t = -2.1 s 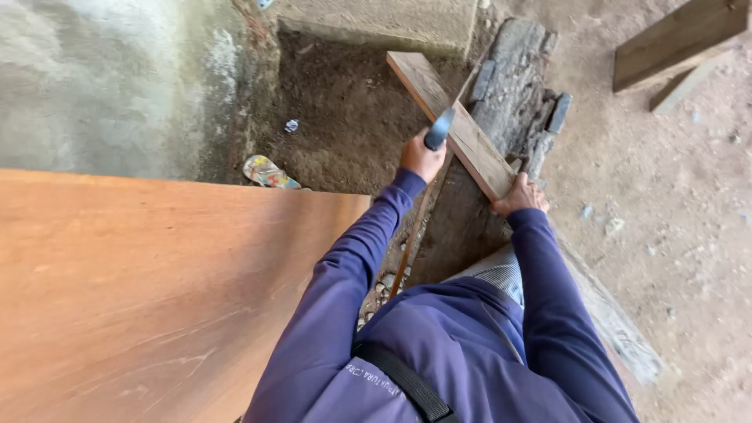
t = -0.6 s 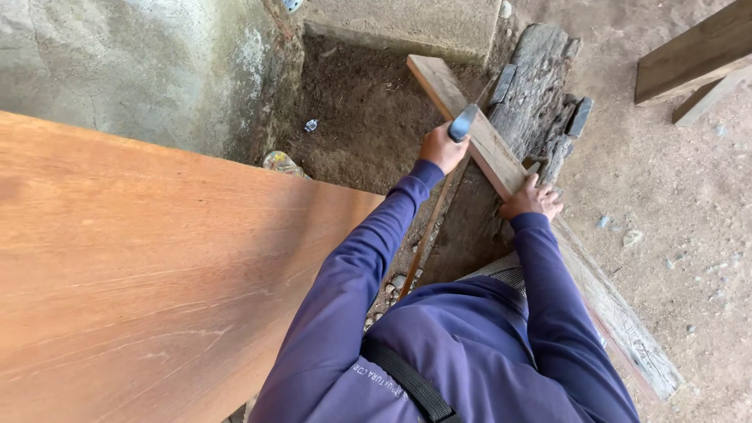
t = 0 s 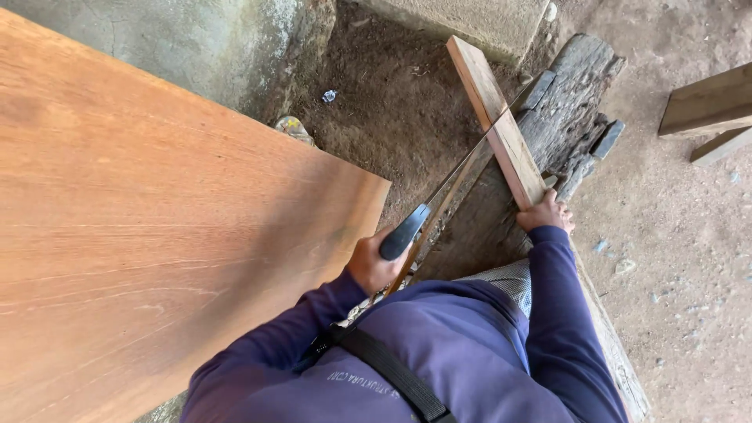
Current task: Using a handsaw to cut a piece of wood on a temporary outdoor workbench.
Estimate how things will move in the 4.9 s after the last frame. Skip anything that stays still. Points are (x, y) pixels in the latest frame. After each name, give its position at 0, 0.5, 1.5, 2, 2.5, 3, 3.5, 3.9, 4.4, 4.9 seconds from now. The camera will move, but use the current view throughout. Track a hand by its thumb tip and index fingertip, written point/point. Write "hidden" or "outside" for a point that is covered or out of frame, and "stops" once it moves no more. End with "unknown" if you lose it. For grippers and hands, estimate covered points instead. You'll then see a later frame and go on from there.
handsaw with dark handle: (437, 192) (490, 133) (459, 175) (498, 129) (481, 135) (450, 176) (491, 118) (455, 171) (453, 164) (462, 144)
left hand: (409, 247)/(407, 234) (470, 172)/(464, 167) (432, 230)/(427, 215) (483, 169)/(472, 165) (457, 176)/(451, 174) (423, 230)/(416, 224) (477, 151)/(469, 151) (430, 219)/(425, 211) (426, 212)/(417, 212) (436, 182)/(424, 184)

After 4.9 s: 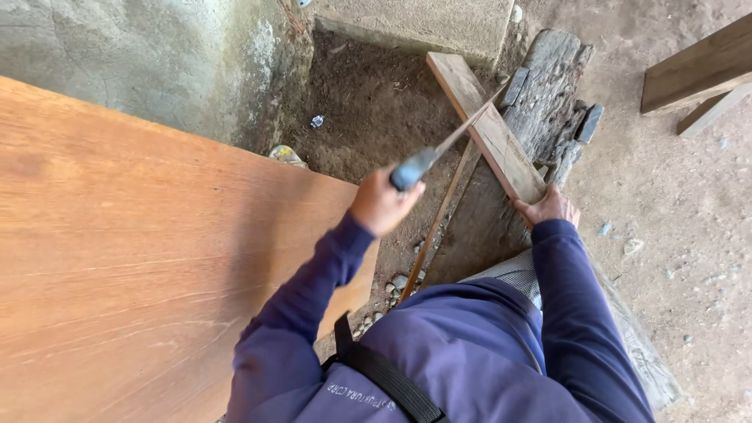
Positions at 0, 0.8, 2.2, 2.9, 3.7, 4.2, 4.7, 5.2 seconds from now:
handsaw with dark handle: (442, 148) (455, 142) (463, 122) (464, 132) (464, 148) (455, 162) (433, 197) (472, 129)
left hand: (421, 189)/(410, 191) (444, 181)/(438, 178) (446, 154)/(441, 152) (450, 171)/(442, 171) (445, 193)/(439, 188) (438, 210)/(433, 204) (412, 256)/(405, 248) (459, 164)/(451, 164)

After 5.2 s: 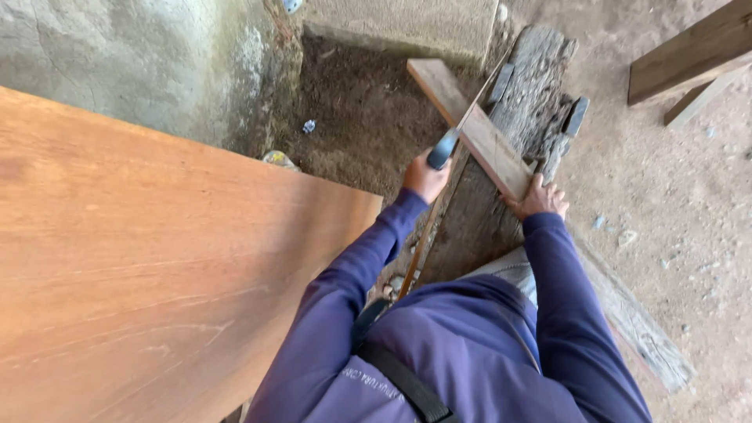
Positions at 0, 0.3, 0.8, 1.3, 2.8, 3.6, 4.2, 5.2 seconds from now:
handsaw with dark handle: (461, 125) (432, 184) (448, 136) (426, 182) (446, 145) (435, 154) (424, 166) (410, 160)
long narrow wooden plank: (519, 187) (519, 185) (516, 184) (511, 191) (514, 190) (527, 207) (516, 211) (516, 218)
left hand: (450, 159)/(442, 160) (418, 240)/(411, 232) (434, 180)/(424, 178) (414, 240)/(405, 236) (430, 188)/(425, 186) (414, 209)/(410, 205) (404, 224)/(400, 223) (402, 201)/(396, 203)
right hand: (499, 198)/(538, 176) (498, 196)/(534, 176) (495, 196)/(536, 173) (492, 200)/(530, 177) (494, 202)/(530, 186) (507, 216)/(543, 206) (498, 219)/(532, 206) (508, 242)/(544, 224)

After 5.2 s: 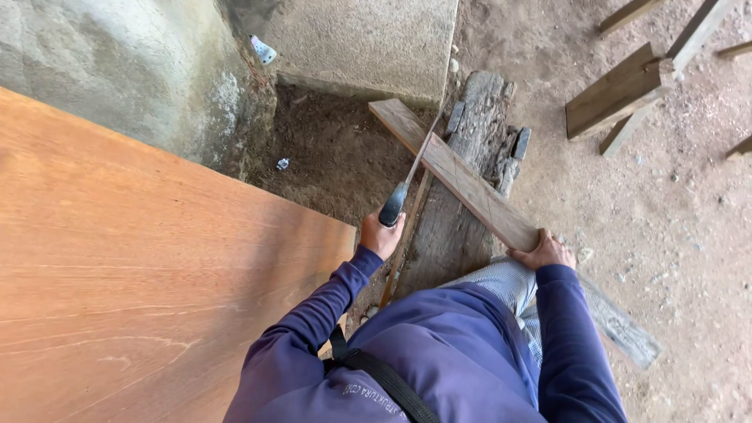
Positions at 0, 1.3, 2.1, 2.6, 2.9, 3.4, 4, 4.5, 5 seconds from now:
handsaw with dark handle: (410, 175) (415, 194) (410, 202) (410, 177) (407, 172) (415, 211) (426, 193) (415, 199) (408, 197)
long narrow wooden plank: (512, 230) (523, 224) (524, 226) (527, 232) (527, 234) (527, 233) (526, 232) (502, 215) (496, 208)
left hand: (404, 214)/(398, 217) (406, 248)/(392, 245) (400, 253)/(392, 250) (398, 216)/(390, 213) (394, 201)/(386, 199) (407, 266)/(388, 267) (419, 241)/(403, 239) (407, 250)/(391, 247) (400, 253)/(382, 247)
right hand: (508, 253)/(540, 235) (518, 247)/(555, 237) (523, 253)/(553, 249) (519, 255)/(557, 241) (519, 255)/(552, 244) (525, 257)/(545, 253) (525, 258)/(548, 250) (480, 233)/(514, 205) (495, 225)/(515, 190)

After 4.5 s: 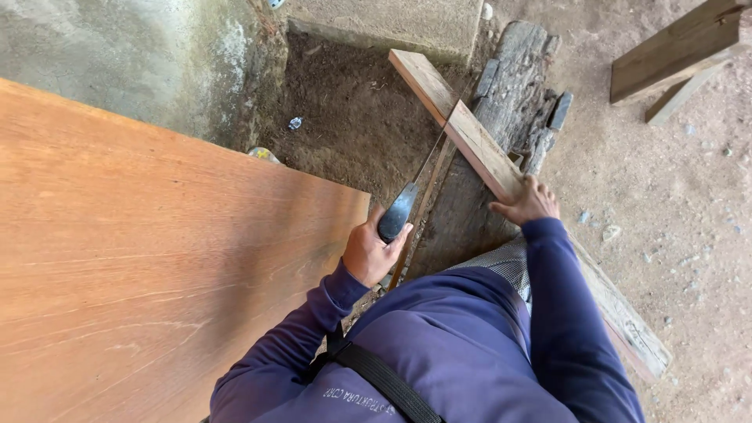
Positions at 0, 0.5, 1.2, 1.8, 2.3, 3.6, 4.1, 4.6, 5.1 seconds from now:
handsaw with dark handle: (421, 172) (414, 170) (447, 116) (424, 143) (421, 146) (451, 89) (440, 119) (438, 134) (457, 87)
long narrow wooden plank: (512, 190) (507, 182) (504, 186) (503, 176) (503, 183) stops
left hand: (409, 226)/(393, 223) (402, 230)/(384, 223) (440, 152)/(425, 149) (419, 193)/(401, 192) (413, 207)/(393, 198) (454, 111)/(434, 117) (439, 162)/(419, 162) (439, 179)/(415, 173) (460, 111)/(441, 113)
right hand: (488, 209)/(526, 180) (504, 200)/(529, 164) (506, 196)/(528, 165) (504, 200)/(528, 162) (506, 201)/(528, 163) (510, 196)/(527, 164) (510, 202)/(527, 167) (509, 202)/(527, 167) (512, 193)/(526, 164)

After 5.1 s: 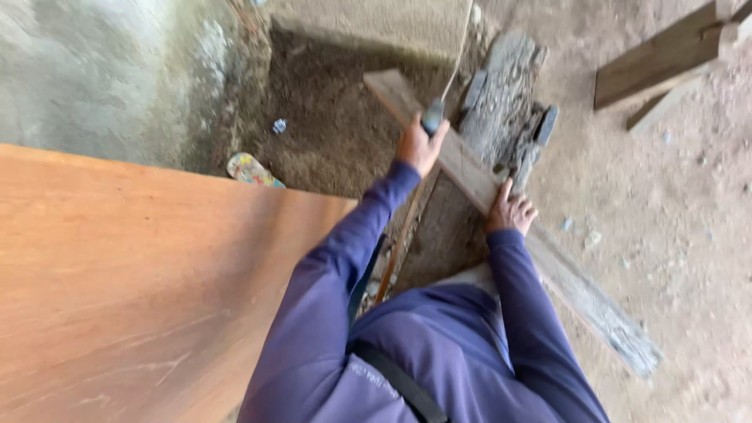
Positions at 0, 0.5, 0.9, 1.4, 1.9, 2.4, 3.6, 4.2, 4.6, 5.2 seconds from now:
handsaw with dark handle: (442, 100) (422, 136) (430, 117) (423, 105) (426, 115) (431, 112) (415, 123) (431, 129) (427, 135) (442, 119)
long narrow wooden plank: (488, 197) (486, 200) (510, 218) (514, 217) (515, 218) (518, 217) (517, 217) (524, 214) (524, 218) (525, 212)
left hand: (445, 125)/(425, 125) (421, 181)/(404, 180) (429, 152)/(416, 152) (421, 124)/(414, 125) (418, 150)/(407, 155) (419, 139)/(413, 138) (413, 147)/(399, 149) (416, 178)/(405, 182) (422, 161)/(397, 159) (442, 148)/(422, 145)
right hand: (498, 203)/(512, 174) (495, 210)/(508, 175) (535, 212)/(545, 218) (588, 242)/(586, 266) (588, 247)/(586, 265) (588, 247)/(589, 263) (595, 250)/(593, 265) (593, 252)/(594, 266) stops

